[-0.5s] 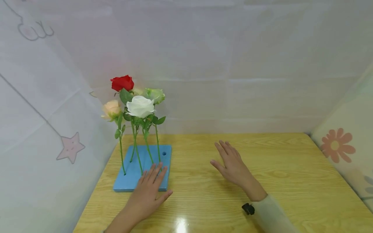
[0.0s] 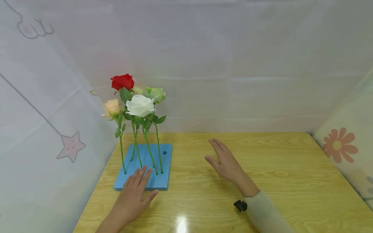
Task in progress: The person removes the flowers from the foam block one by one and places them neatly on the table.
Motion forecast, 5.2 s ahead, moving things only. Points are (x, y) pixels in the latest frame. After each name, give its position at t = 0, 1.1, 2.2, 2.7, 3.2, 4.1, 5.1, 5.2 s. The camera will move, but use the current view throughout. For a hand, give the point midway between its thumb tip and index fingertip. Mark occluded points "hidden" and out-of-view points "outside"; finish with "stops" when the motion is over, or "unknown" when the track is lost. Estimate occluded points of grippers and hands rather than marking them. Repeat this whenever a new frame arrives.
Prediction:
pale green rose: (157, 127) (157, 127) (157, 127) (156, 129) (156, 129) (159, 127) (170, 119) (173, 118)
left hand: (150, 180) (122, 179) (124, 175) unknown
right hand: (202, 148) (180, 140) (152, 141) (152, 141) (151, 147) (152, 144) (162, 137) (165, 137)

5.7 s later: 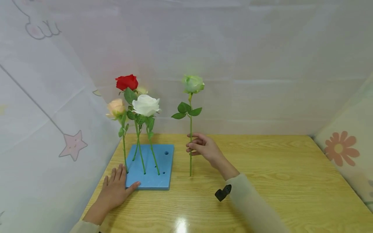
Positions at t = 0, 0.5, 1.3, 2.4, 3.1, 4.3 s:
pale green rose: (191, 122) (208, 127) (235, 136) (272, 151) (291, 157) (292, 161)
right hand: (183, 140) (200, 145) (228, 154) (266, 166) (286, 170) (294, 170)

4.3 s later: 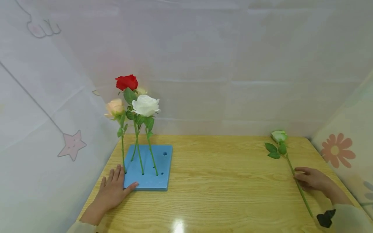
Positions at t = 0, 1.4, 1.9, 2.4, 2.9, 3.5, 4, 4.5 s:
right hand: (291, 171) (237, 161) (219, 163) (205, 160) (188, 156) (171, 153) (162, 151) (153, 149)

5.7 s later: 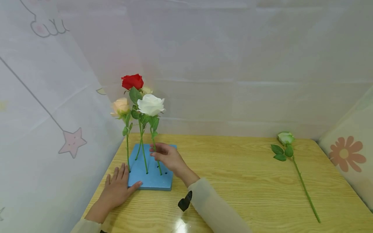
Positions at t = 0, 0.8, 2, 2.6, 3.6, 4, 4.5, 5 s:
white rose: (153, 135) (153, 136) (158, 136) (146, 151) (152, 138) (152, 137) (158, 134) (149, 148)
right hand: (146, 149) (146, 151) (149, 149) (144, 158) (149, 156) (149, 161) (151, 159) (148, 164)

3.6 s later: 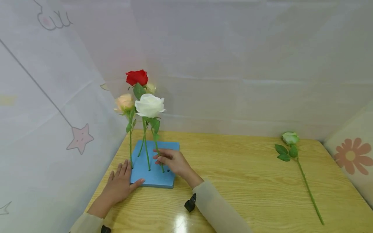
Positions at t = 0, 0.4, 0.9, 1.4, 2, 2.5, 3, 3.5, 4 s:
white rose: (154, 135) (155, 135) (161, 132) (152, 145) (159, 131) (152, 140) (151, 136) (146, 142) (154, 138)
right hand: (151, 153) (151, 158) (153, 156) (150, 162) (152, 155) (150, 160) stops

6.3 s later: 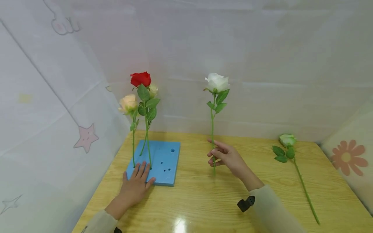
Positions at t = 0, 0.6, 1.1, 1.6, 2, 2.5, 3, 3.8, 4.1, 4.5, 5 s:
white rose: (213, 122) (226, 133) (244, 143) (253, 151) (260, 155) (267, 159) (267, 164) (269, 168) stops
right hand: (204, 146) (219, 153) (236, 160) (247, 168) (255, 172) (262, 175) (265, 179) (270, 180) (274, 181) (278, 183) (268, 168)

